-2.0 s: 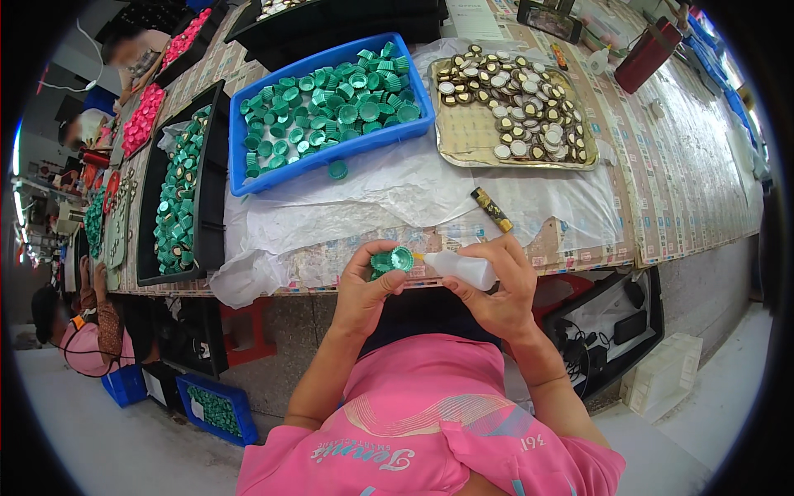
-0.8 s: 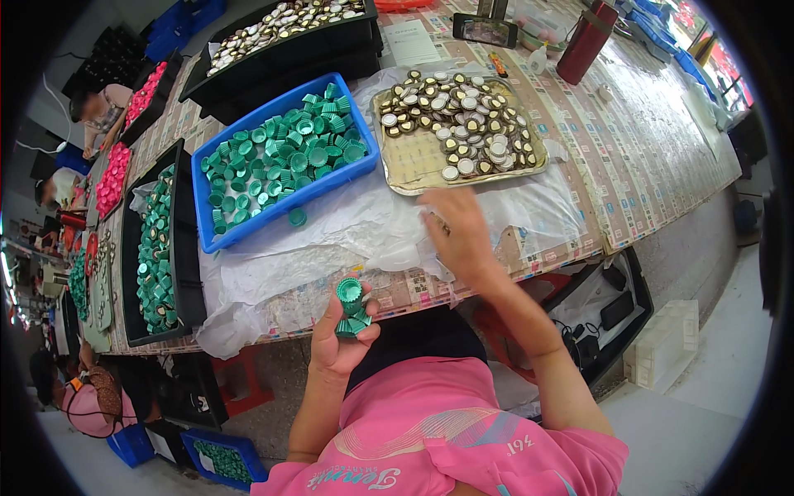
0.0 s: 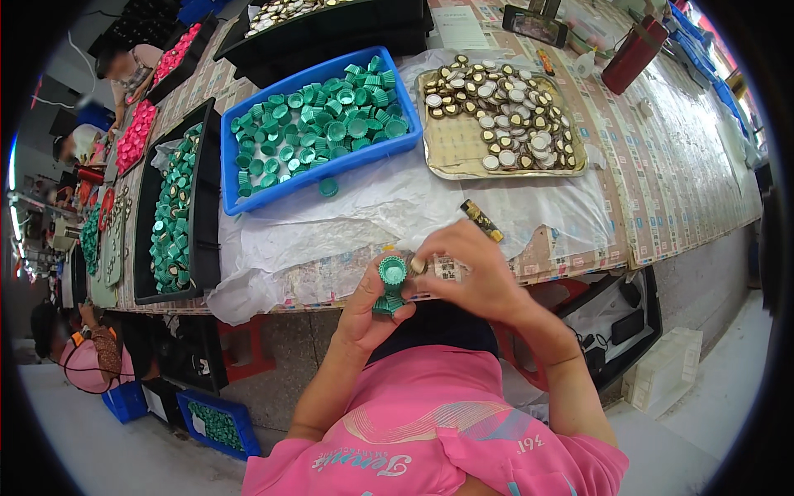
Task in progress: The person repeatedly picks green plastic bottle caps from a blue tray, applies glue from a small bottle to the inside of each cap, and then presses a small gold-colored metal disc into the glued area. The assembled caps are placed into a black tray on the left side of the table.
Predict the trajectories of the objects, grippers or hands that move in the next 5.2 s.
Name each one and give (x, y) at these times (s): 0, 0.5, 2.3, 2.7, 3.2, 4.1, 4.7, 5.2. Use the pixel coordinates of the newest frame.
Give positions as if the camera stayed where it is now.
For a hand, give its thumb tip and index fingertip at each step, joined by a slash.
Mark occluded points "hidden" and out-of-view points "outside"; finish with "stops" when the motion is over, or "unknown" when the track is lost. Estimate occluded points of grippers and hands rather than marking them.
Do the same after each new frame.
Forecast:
small white glue bottle: (428, 246) (428, 246) (428, 246) (428, 246) (428, 246) (428, 254) (466, 276) (463, 276)
green plastic cap: (393, 270) (403, 280) (421, 288) (185, 246) hidden hidden hidden hidden
green plastic cap: hidden hidden hidden hidden hidden (353, 259) (390, 267) (402, 270)
green plastic cap: (387, 304) (393, 308) (411, 320) hidden hidden (345, 292) (374, 299) (385, 302)
gold and brown disc: (418, 265) (411, 280) (422, 288) (185, 244) hidden hidden hidden hidden
left hand: (370, 270)/(394, 256) (388, 285)/(406, 262) (418, 281)/(434, 279) (189, 238)/(191, 235) (159, 244)/(151, 244) (345, 268)/(352, 234) (371, 267)/(382, 246) (390, 276)/(397, 250)
right hand: (426, 277)/(426, 254) (419, 295)/(420, 274) (423, 307)/(428, 278) (430, 303)/(429, 281) (435, 285)/(437, 272) (428, 263)/(436, 236) (449, 290)/(470, 261) (447, 289)/(467, 260)

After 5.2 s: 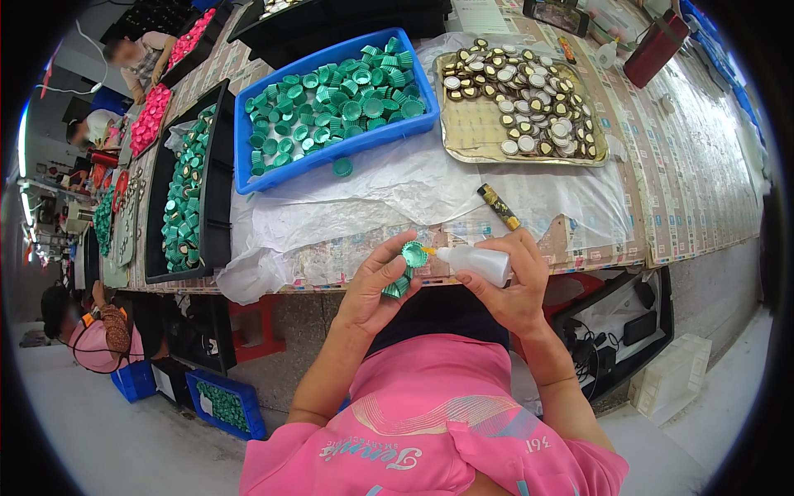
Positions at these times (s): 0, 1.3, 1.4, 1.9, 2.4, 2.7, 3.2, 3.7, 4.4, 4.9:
small white glue bottle: (476, 263) (443, 236) stops
green plastic cap: (414, 254) (419, 273) (426, 277) (427, 270) (436, 268) (430, 264) (421, 261) (432, 264) (434, 267) (428, 272)
green plastic cap: (396, 286) (401, 307) (406, 309) (406, 309) (412, 306) (406, 302) (403, 300) (413, 302) stops
gold and brown disc: hidden hidden hidden hidden (487, 122) (482, 129) (454, 203) (439, 265) (442, 268) (427, 272)
left hand: (401, 259)/(410, 234) (399, 267)/(435, 256) (405, 271)/(439, 258) (411, 283)/(425, 250) (419, 280)/(434, 248) (408, 270)/(427, 243) (400, 263)/(418, 240) (420, 274)/(429, 245) (431, 279)/(434, 253) (425, 273)/(433, 255)
right hand: (460, 275)/(481, 246) (444, 243)/(450, 223) (455, 227)/(458, 210) (496, 121)/(502, 117) (487, 129)/(491, 119) (485, 134)/(490, 127) (462, 214)/(462, 197) (447, 281)/(445, 262) (450, 282)/(449, 267) (444, 287)/(442, 260)

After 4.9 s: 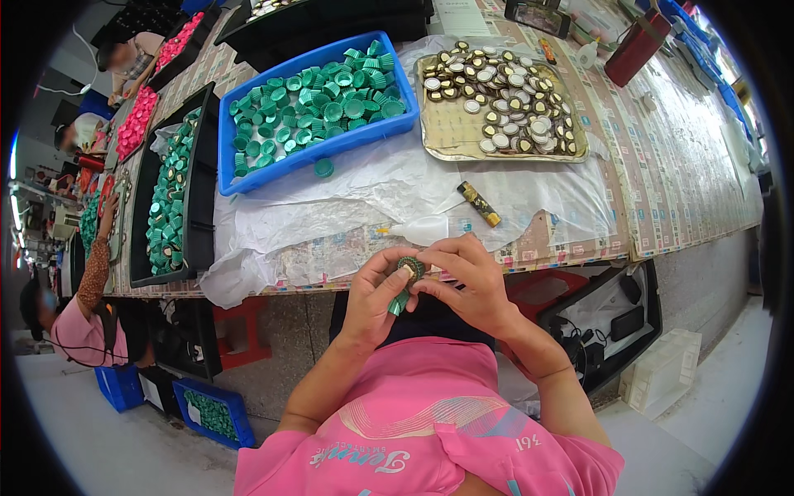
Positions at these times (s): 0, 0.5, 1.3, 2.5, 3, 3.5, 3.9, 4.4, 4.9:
small white glue bottle: (424, 229) (424, 229) (424, 229) (448, 278) (444, 287) (445, 285) (450, 272) (427, 237) (428, 227)
green plastic cap: (409, 269) (409, 274) (155, 236) hidden hidden hidden hidden hidden hidden
green plastic cap: hidden hidden hidden (372, 269) (388, 274) (386, 274) (376, 271) (378, 266) (388, 277)
green plastic cap: (397, 304) (399, 310) (166, 257) (360, 308) (376, 314) (374, 313) (366, 309) (365, 311) (372, 319)
gold and brown disc: (408, 269) (408, 272) (154, 233) hidden hidden hidden hidden hidden hidden
left hand: (406, 270)/(414, 253) (410, 276)/(415, 262) (158, 235)/(148, 226) (350, 271)/(367, 246) (365, 273)/(392, 258) (374, 278)/(386, 256) (386, 286)/(368, 256) (362, 285)/(373, 247) (368, 288)/(391, 255)
right hand: (426, 284)/(423, 257) (425, 289)/(420, 263) (433, 278)/(431, 267) (431, 291)/(457, 259) (429, 297)/(449, 269) (429, 296)/(449, 268) (438, 279)/(459, 258) (426, 247)/(434, 222) (495, 130)/(483, 125)

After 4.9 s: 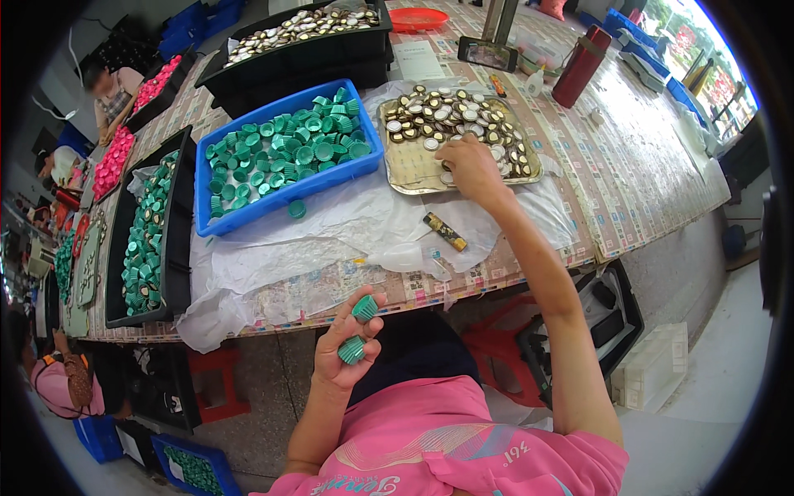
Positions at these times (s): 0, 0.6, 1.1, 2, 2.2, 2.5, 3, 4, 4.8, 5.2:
small white glue bottle: (399, 258) (399, 258) (399, 258) (399, 258) (399, 258) (399, 258) (399, 258) (398, 256) (422, 299) (421, 310)
green plastic cap: (365, 309) (365, 308) (371, 309) (384, 317) (385, 317) (378, 323) (217, 285) hidden hidden hidden
green plastic cap: hidden hidden hidden hidden hidden hidden hidden (321, 308) (356, 316) (366, 313)
green plastic cap: (352, 351) (355, 352) (365, 352) (372, 357) (374, 358) (378, 357) (228, 318) (315, 329) (338, 337) (355, 346)
gold and brown disc: hidden (438, 159) (382, 311) (390, 317) (390, 319) (377, 323) (215, 283) hidden hidden hidden
left hand: (346, 321)/(365, 288) (356, 323)/(363, 288) (371, 324)/(367, 290) (383, 330)/(385, 298) (385, 327)/(387, 299) (381, 323)/(388, 306) (211, 281)/(213, 269) (309, 313)/(316, 278) (363, 330)/(359, 296) (348, 317)/(363, 296)
right hand: (452, 164)/(441, 161) (444, 160)/(442, 157) (386, 320)/(377, 295) (393, 333)/(391, 305) (393, 332)/(392, 307) (391, 340)/(386, 315) (398, 336)/(395, 325) (403, 257)/(403, 238) (414, 315)/(421, 288) (410, 322)/(424, 296)

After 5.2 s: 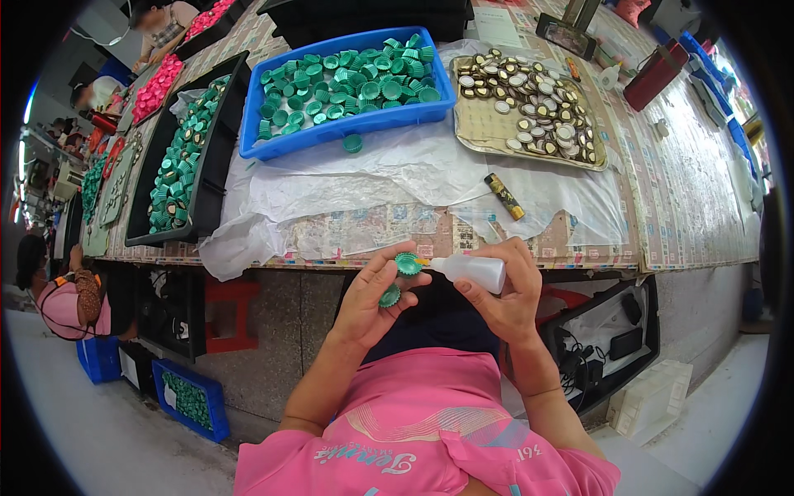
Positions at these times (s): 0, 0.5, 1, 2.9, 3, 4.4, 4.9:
small white glue bottle: (471, 270) (471, 273) (482, 272) (453, 212) stops
green plastic cap: (408, 263) (415, 266) (406, 265) (415, 261) (415, 262) (419, 277) (413, 276)
green plastic cap: (390, 296) (395, 300) (388, 296) (397, 296) (397, 296) (406, 304) (402, 310)
gold and brown disc: hidden hidden hidden (444, 248) (435, 261) (424, 278) (415, 276)
left hand: (390, 263)/(409, 245) (403, 270)/(414, 251) (396, 269)/(399, 250) (396, 267)/(412, 244) (398, 268)/(413, 245) (411, 276)/(429, 260) (412, 277)/(424, 265)
right hand: (456, 281)/(477, 256) (456, 284)/(476, 259) (464, 282)/(488, 258) (451, 248)/(442, 224) (441, 272)/(429, 244) (438, 293)/(435, 278) (433, 294)/(431, 277)

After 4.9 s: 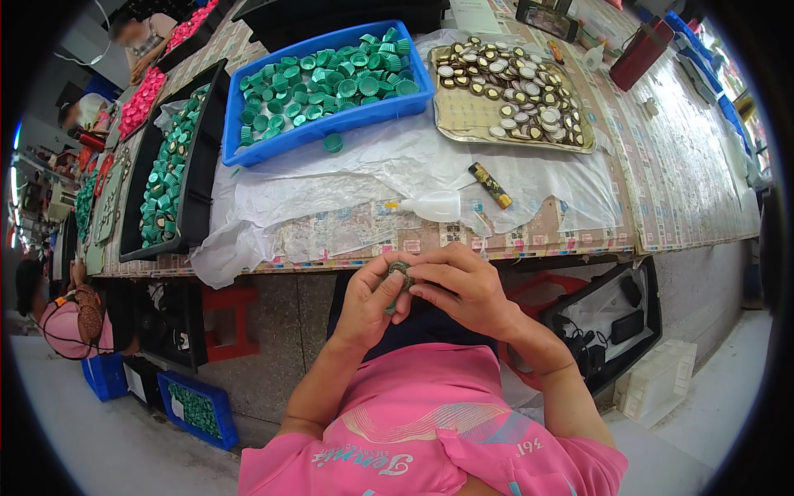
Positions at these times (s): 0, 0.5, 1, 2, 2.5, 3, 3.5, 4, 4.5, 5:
small white glue bottle: (435, 206) (435, 206) (427, 207) (462, 258) (457, 258) (463, 261) (436, 221) (430, 212) stops
green plastic cap: (399, 273) (159, 197) hidden hidden hidden hidden hidden hidden hidden hidden
green plastic cap: (391, 308) (174, 225) (294, 229) (386, 250) (393, 255) (388, 253) (374, 249) (382, 259) (389, 262) (404, 260)
gold and brown disc: (401, 273) (159, 195) hidden hidden hidden hidden hidden hidden hidden hidden
gold and brown disc: hidden hidden hidden hidden hidden hidden hidden hidden (506, 112) (446, 220)
left hand: (398, 274)/(411, 261) (162, 194)/(156, 183) (281, 226)/(282, 212) (371, 258)/(388, 230) (381, 265)/(394, 238) (379, 264)/(376, 241) (367, 265)/(364, 229) (367, 267)/(381, 234) (374, 272)/(390, 240) (384, 267)/(402, 238)
right hand: (420, 290)/(416, 273) (427, 290)/(425, 278) (441, 215)/(441, 194) (444, 273)/(464, 241) (438, 274)/(459, 244) (445, 273)/(466, 247) (432, 233)/(448, 211) (503, 141)/(496, 129) (510, 113)/(502, 107) (452, 226)/(444, 203)

